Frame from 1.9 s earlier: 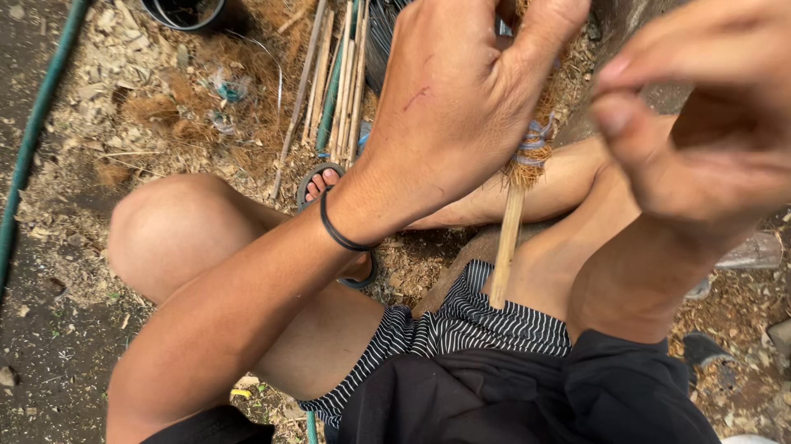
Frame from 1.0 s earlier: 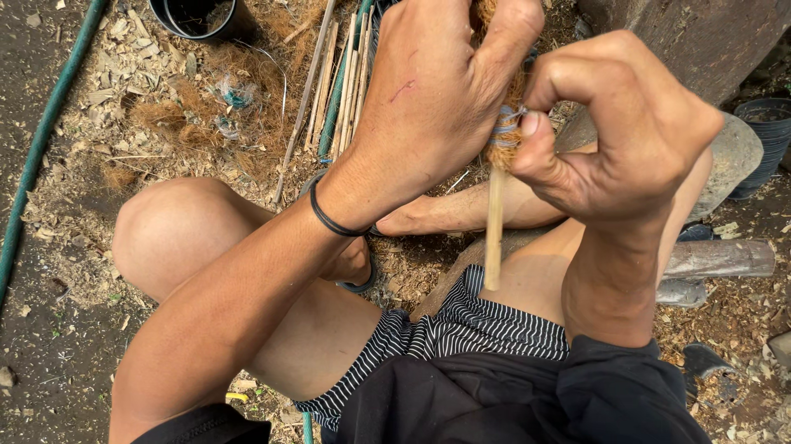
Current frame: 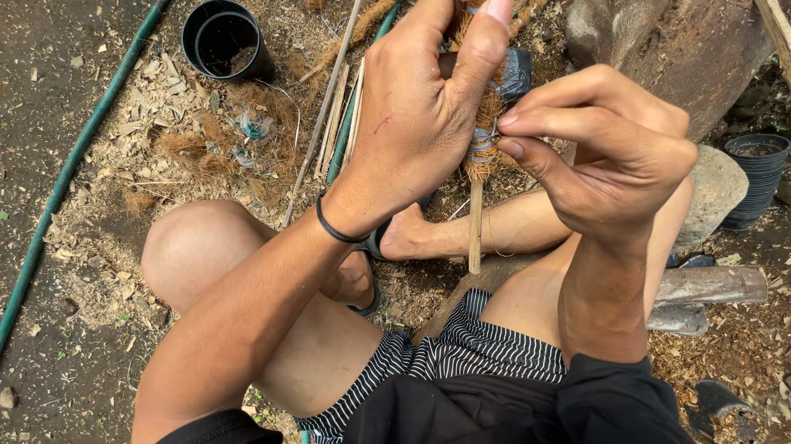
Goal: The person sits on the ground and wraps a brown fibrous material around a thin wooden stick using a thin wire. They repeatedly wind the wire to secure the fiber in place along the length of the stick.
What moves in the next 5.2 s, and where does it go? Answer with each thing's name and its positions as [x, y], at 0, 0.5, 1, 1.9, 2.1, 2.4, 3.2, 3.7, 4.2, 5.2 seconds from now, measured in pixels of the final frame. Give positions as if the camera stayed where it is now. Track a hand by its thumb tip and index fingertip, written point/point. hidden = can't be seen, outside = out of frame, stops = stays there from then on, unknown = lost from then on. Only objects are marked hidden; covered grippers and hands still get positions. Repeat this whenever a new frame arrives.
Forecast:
wooden stick wrapped in brown fiber: [488, 109] [489, 115] [499, 106] [507, 112] [504, 108] [450, 6] [452, 38] [457, 100] [467, 134] outside
thin blue-gray binding string: [484, 141] [486, 143] [494, 133] [495, 148] [492, 145] [436, 152] [426, 144] [439, 132] [459, 137] hidden
left hand: [501, 10]/[492, 28] [501, 21]/[490, 25] [521, 0]/outside [549, 16]/[531, 21] [540, 28]/[512, 42] outside/[468, 10] outside outside/[471, 10] [542, 12]/[524, 37] outside
right hand: [494, 133]/[514, 113] [496, 127]/[510, 127] [497, 128]/[508, 143] [511, 149]/[524, 137] [502, 142]/[513, 138] [444, 156]/[448, 147] [434, 155]/[439, 145] [443, 141]/[456, 127] [453, 147]/[467, 153] [477, 176]/[479, 157]

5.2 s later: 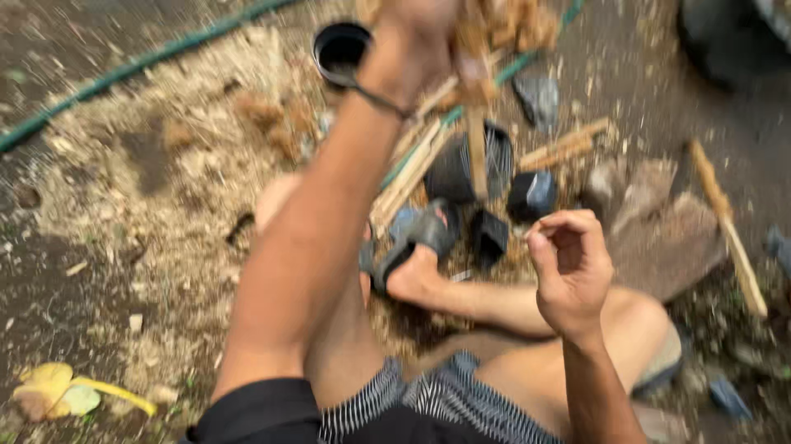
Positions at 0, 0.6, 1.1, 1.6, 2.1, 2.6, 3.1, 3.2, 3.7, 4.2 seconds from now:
wooden stick wrapped in brown fiber: [470, 55] [571, 99] [623, 127] [613, 131] [647, 134] [662, 127] [630, 112] [635, 113] [642, 125] [635, 126]
thin blue-gray binding string: hidden [559, 150] [607, 192] [603, 212] [616, 197] [624, 184] [616, 150] [617, 143] [633, 168] [619, 179]
left hand: outside/[490, 0] outside/[638, 3] [587, 196]/[597, 184] [591, 209]/[604, 197] [579, 193]/[575, 192] [573, 205]/[569, 205] [586, 142]/[569, 160] [581, 120]/[570, 140] [608, 176]/[621, 157] [598, 179]/[612, 165]
right hand: [533, 231]/[543, 217] [550, 206]/[529, 196] [610, 246]/[570, 239] [608, 259]/[583, 278] [628, 253]/[600, 259] [595, 219]/[598, 208] [584, 206]/[564, 203] [595, 207]/[572, 204] [602, 222]/[577, 217] [593, 225]/[562, 218]

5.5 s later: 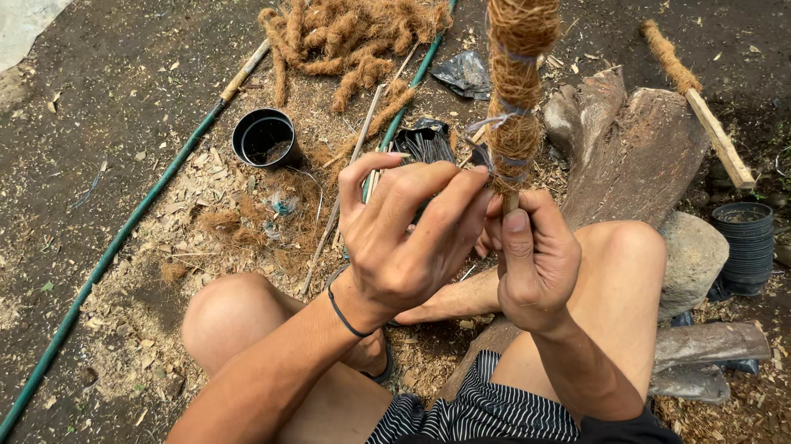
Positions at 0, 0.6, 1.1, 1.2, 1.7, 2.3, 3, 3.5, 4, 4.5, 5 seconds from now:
wooden stick wrapped in brown fiber: [515, 96] [512, 94] [479, 102] [478, 103] [503, 113] [521, 118] [481, 114] [534, 95] [418, 109] [434, 129] [464, 136]
thin blue-gray binding string: [497, 163] [489, 161] [487, 179] [485, 186] [502, 157] [487, 201] [485, 192] [516, 165] [457, 158] [479, 207] [485, 223]
left hand: [489, 193]/[476, 169] [477, 193]/[480, 165] [477, 192]/[470, 171] [473, 193]/[466, 181] [441, 172]/[441, 181] [478, 213]/[463, 198] [460, 196]/[452, 179] [527, 209]/[509, 173] [436, 131]/[433, 135] [461, 164]/[438, 156] [466, 190]/[482, 167]
right hand: [513, 218]/[494, 213] [519, 216]/[492, 231] [524, 209]/[495, 219] [524, 209]/[503, 228] [529, 211]/[500, 250] [537, 224]/[501, 227] [522, 236]/[507, 257] [525, 210]/[500, 220] [497, 211]/[486, 258] [511, 231]/[519, 224] [501, 241]/[520, 228]

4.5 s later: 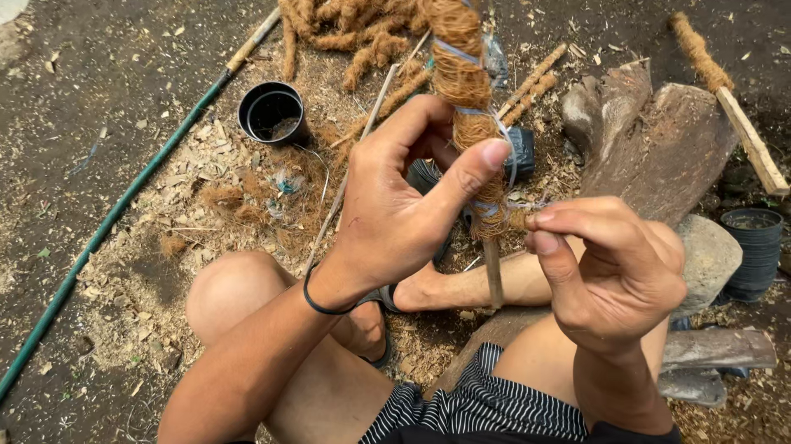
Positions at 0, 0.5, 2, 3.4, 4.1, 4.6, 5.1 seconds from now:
wooden stick wrapped in brown fiber: [470, 111] [508, 121] [517, 124] [550, 120] [622, 113] [523, 121] [583, 115]
thin blue-gray binding string: [509, 197] [516, 215] [559, 236] [571, 239] [591, 210] [549, 232] [566, 233]
left hand: [498, 151]/[471, 141] [506, 182]/[523, 157] [529, 257]/[544, 231] [548, 234]/[560, 211] [560, 272]/[555, 255] [530, 228]/[531, 209] [523, 229]/[514, 209]
right hand: [543, 226]/[553, 218] [531, 235]/[554, 223] [575, 253]/[588, 217] [569, 249]/[591, 216] [603, 204]/[637, 176] [552, 236]/[581, 207] [579, 218]/[605, 192]

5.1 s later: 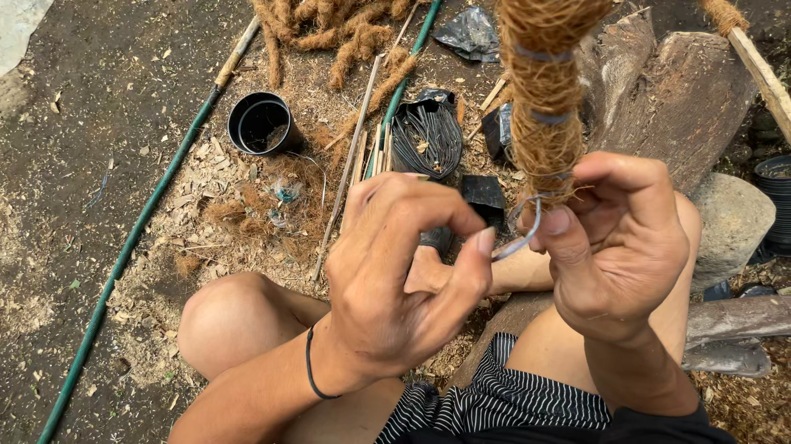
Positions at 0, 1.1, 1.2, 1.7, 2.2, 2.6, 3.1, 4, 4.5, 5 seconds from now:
wooden stick wrapped in brown fiber: [545, 99] [533, 108] [533, 107] [520, 107] [466, 120] [470, 106] [470, 90] [479, 87] [446, 90] [476, 86]
thin blue-gray binding string: [524, 234] [523, 233] [528, 240] [517, 249] [493, 238] [493, 206] [491, 200] [493, 187] [486, 173] [507, 168]
left hand: [485, 233]/[466, 216] [511, 266]/[511, 243] [517, 279]/[518, 243] [488, 244]/[493, 231] [483, 231]/[474, 212] [485, 223]/[470, 207] [484, 201]/[470, 186] [491, 210]/[472, 181] [482, 182]/[463, 175] [457, 200]/[460, 156]
right hand: [553, 208]/[581, 176] [545, 234]/[573, 194] [546, 235]/[567, 198] [536, 236]/[554, 202] [526, 225]/[566, 197] [517, 223]/[556, 202] [514, 207]/[538, 192] [514, 206]/[551, 188] [495, 182]/[526, 178] [515, 176]/[526, 183]

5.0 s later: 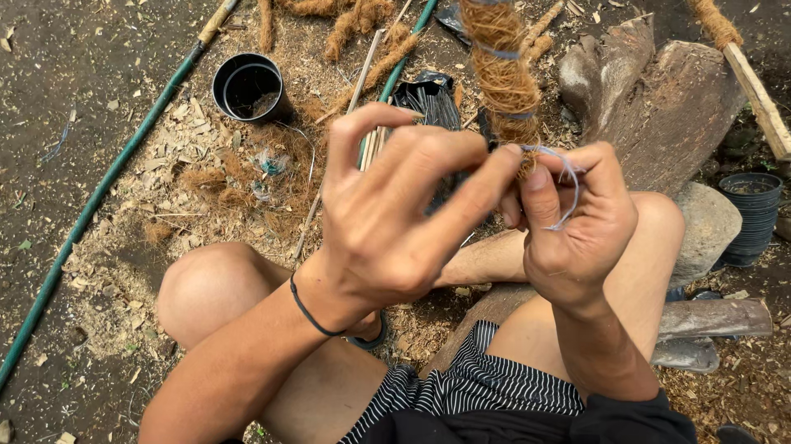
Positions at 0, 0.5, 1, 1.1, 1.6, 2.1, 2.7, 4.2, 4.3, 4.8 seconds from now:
wooden stick wrapped in brown fiber: [506, 76] [508, 77] [478, 79] [484, 76] [449, 71] [492, 60] [478, 67] [504, 58] [521, 53] [533, 55]
thin blue-gray binding string: [556, 163] [542, 148] [466, 121] [462, 117] [466, 129] [494, 102] [472, 121] [420, 30] [455, 20] hidden
left hand: [494, 191]/[509, 145] [471, 165]/[480, 133] [441, 136]/[431, 99] [436, 130]/[436, 111] [442, 162]/[454, 149] [498, 218]/[481, 226] [462, 132]/[464, 120] [212, 7]/[242, 63] [193, 6]/[212, 60] [86, 40]/[73, 51]
right hand: [533, 174]/[542, 182] [539, 166]/[546, 172] [485, 152]/[504, 143] [488, 149]/[506, 142] [468, 138]/[491, 138] [491, 109]/[503, 115] [490, 141]/[497, 136] [503, 112]/[495, 127] [511, 106]/[497, 119] [551, 88]/[526, 117]

